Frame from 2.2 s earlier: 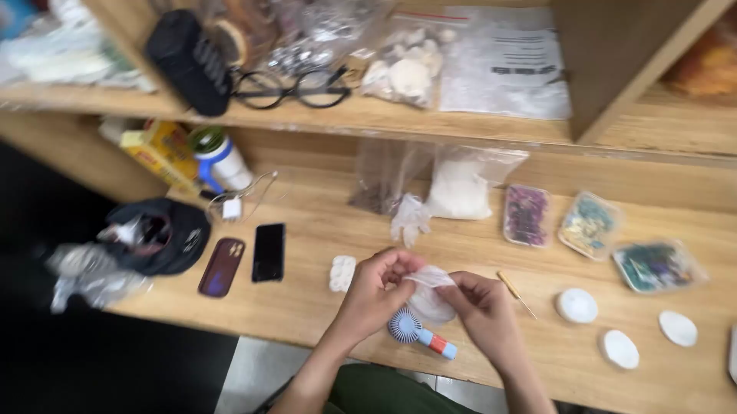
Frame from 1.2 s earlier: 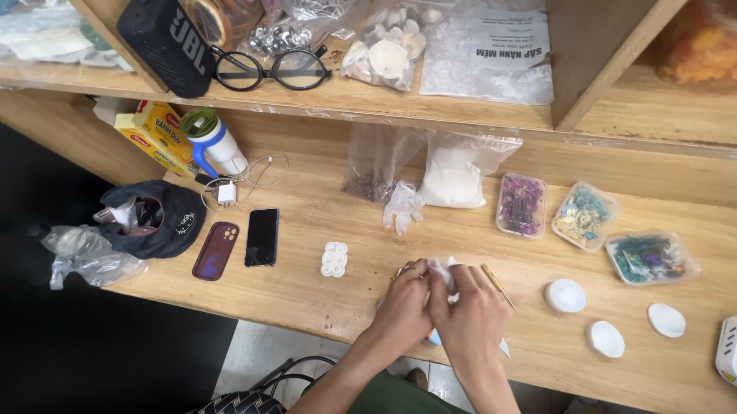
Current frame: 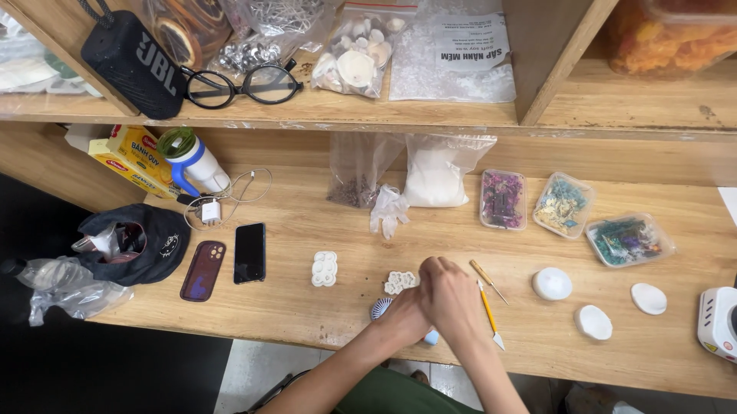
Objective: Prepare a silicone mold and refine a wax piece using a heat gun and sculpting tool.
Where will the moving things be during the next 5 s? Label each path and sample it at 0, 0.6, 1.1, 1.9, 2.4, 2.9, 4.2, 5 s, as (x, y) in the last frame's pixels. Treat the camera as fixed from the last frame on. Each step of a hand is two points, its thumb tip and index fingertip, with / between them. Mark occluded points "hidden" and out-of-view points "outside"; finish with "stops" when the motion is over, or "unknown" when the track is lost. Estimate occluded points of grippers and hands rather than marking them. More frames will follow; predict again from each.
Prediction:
translucent disposable glove: (434, 253) (439, 252) (422, 278) (431, 247) (433, 241) (415, 243) (424, 236) (407, 255)
left hand: (423, 310)/(428, 306) (444, 299)/(444, 292) (433, 303)/(434, 303) (442, 285)/(455, 274) (417, 241)/(434, 245) (405, 235)/(421, 230) (429, 213)/(428, 203) (430, 259)/(431, 232)
right hand: (428, 276)/(427, 273) (427, 285)/(431, 283) (435, 291)/(450, 283) (431, 265)/(433, 265) (400, 265)/(421, 262) (408, 276)/(411, 276) (413, 280)/(424, 287) (413, 272)/(413, 267)

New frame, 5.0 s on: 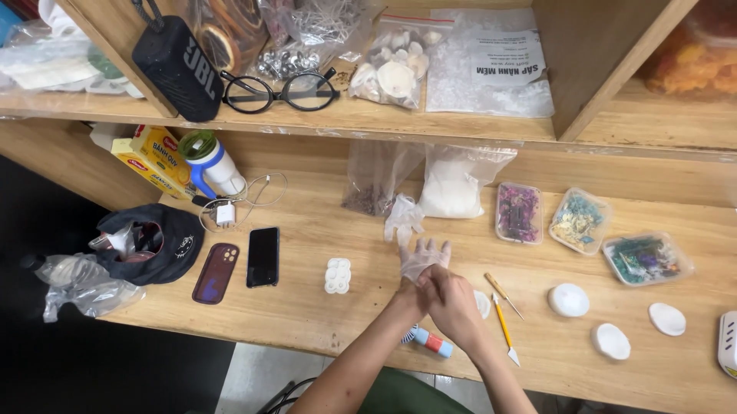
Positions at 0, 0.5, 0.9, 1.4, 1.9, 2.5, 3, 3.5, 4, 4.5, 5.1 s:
translucent disposable glove: (423, 260) (410, 238) (397, 253) (384, 239) (384, 245) (410, 292) (454, 310) (469, 287) (451, 248) (433, 280) (415, 275)
left hand: (444, 265)/(445, 238) (382, 203)/(432, 193) (350, 216)/(422, 194) (348, 202)/(402, 181) (335, 204)/(383, 174) (434, 275)/(439, 274) (471, 331)/(462, 336) (375, 276)/(382, 274) (469, 293)/(452, 251) (433, 279)/(428, 283) (403, 290)/(405, 277)
right hand: (430, 277)/(430, 272) (403, 280)/(426, 269) (389, 309)/(396, 309) (389, 290)/(395, 288) (402, 297)/(411, 296) (426, 295)/(421, 278) (467, 296)/(462, 290) (521, 286)/(518, 278) (475, 258)/(451, 248) (437, 278)/(444, 262) (431, 274)/(430, 273)

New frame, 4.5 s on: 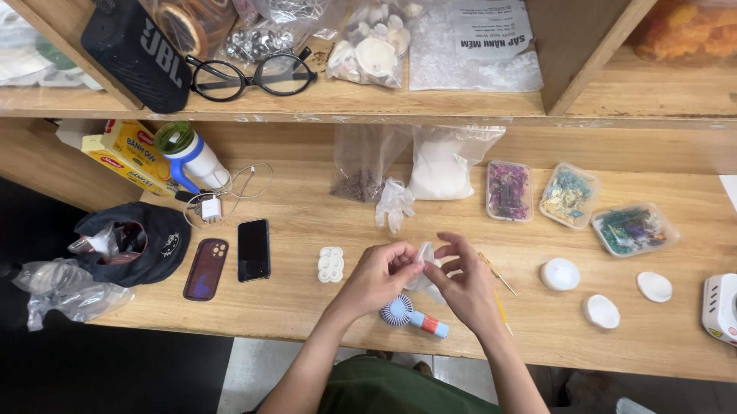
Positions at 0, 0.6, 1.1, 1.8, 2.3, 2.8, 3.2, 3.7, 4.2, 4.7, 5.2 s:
translucent disposable glove: (423, 267) (404, 263) (400, 267) (385, 245) (405, 233) (427, 266) (454, 252) (423, 240) (392, 240) (404, 259) (419, 280)
left hand: (422, 265)/(418, 269) (393, 278)/(394, 265) (404, 268)/(403, 275) (371, 241)/(386, 229) (401, 279)/(410, 275) (429, 287)/(426, 280) (435, 283)/(430, 279) (426, 256)/(434, 254) (383, 259)/(394, 231) (395, 247)/(411, 253) (391, 259)/(424, 264)
right hand: (427, 264)/(434, 248) (421, 261)/(420, 260) (405, 289)/(402, 281) (388, 278)/(398, 276) (426, 254)/(437, 238) (442, 248)/(439, 253) (420, 261)/(424, 264) (407, 264)/(429, 257) (397, 273)/(408, 277) (393, 296)/(399, 296) (456, 244)/(447, 258)

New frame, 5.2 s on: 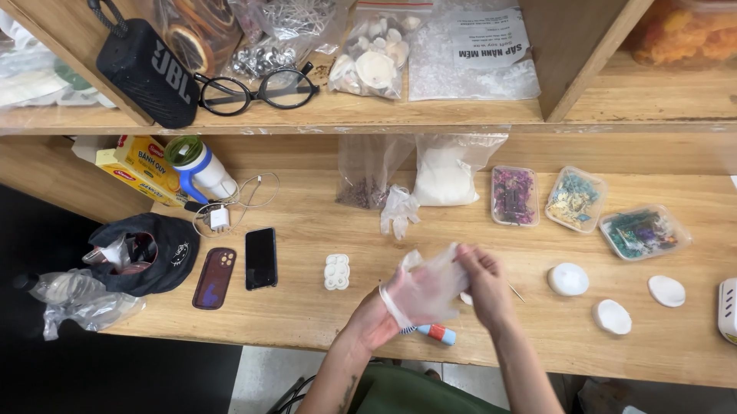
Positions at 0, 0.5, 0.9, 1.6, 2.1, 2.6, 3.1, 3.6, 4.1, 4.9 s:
translucent disposable glove: (424, 287) (403, 256) (395, 256) (394, 228) (397, 259) (396, 257) (379, 262) (378, 279) (361, 272) (372, 267)
left hand: (395, 267)/(428, 272) (430, 282)/(424, 271) (407, 289)/(409, 289) (387, 218)/(404, 204) (366, 239)/(399, 236) (366, 230)/(413, 224) (348, 231)/(390, 213) (334, 230)/(406, 209) (303, 232)/(373, 192) (331, 225)/(394, 184)
right hand: (461, 251)/(452, 265) (397, 282)/(399, 269) (408, 268)/(411, 266) (395, 272)/(405, 260) (394, 297)/(403, 296) (389, 304)/(397, 300) (381, 315)/(387, 313) (437, 259)/(430, 263) (404, 271)/(408, 278) (385, 293)/(399, 284)

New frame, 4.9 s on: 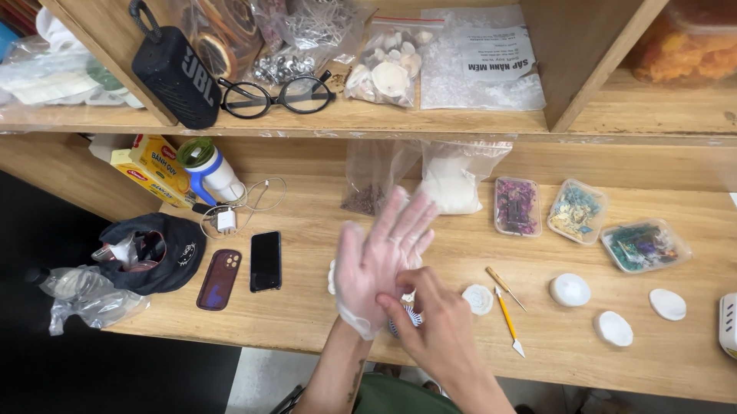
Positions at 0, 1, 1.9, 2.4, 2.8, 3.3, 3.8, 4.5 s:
translucent disposable glove: (378, 267) (410, 273) (402, 276) (400, 288) (400, 286) (408, 276) (379, 243) (391, 256)
left hand: (341, 224)/(402, 189) (401, 245)/(425, 206) (403, 238)/(416, 208) (385, 237)/(422, 250) (392, 242)/(433, 234) (447, 264)/(458, 237) (425, 227)/(389, 192) (435, 244)/(409, 232)
right hand: (389, 294)/(403, 285) (437, 242)/(439, 257) (421, 262)/(426, 265) (430, 256)/(429, 254) (429, 259)/(429, 249) (468, 241)/(467, 240) (393, 278)/(403, 263) (374, 283)/(384, 288)

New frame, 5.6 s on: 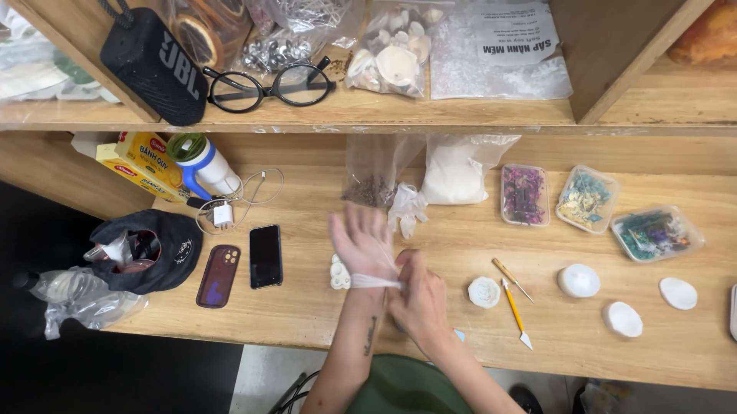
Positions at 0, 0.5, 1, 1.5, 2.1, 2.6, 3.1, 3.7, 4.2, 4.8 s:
translucent disposable glove: (364, 247) (372, 230) (393, 233) (425, 257) (499, 353) (475, 284) (400, 203) (378, 239) (337, 304) (391, 277)
translucent disposable glove: (407, 209) (407, 209) (407, 209) (407, 209) (407, 209) (407, 209) (411, 219) (455, 274) (427, 314) (443, 242)
left hand: (330, 216)/(349, 203) (396, 194)/(388, 189) (380, 205)/(413, 203) (405, 197)/(462, 206) (427, 317)/(460, 305) (510, 332)/(497, 314) (418, 205)/(412, 195) (450, 247)/(449, 253) (394, 299)/(399, 289) (446, 241)/(439, 247)
right hand: (395, 282)/(400, 259) (374, 278)/(385, 272) (384, 277)/(383, 270) (411, 282)/(402, 274) (505, 301)/(477, 283) (416, 286)/(402, 294) (451, 323)/(446, 329) (480, 244)/(459, 240) (470, 326)/(437, 275) (465, 269)/(475, 263)

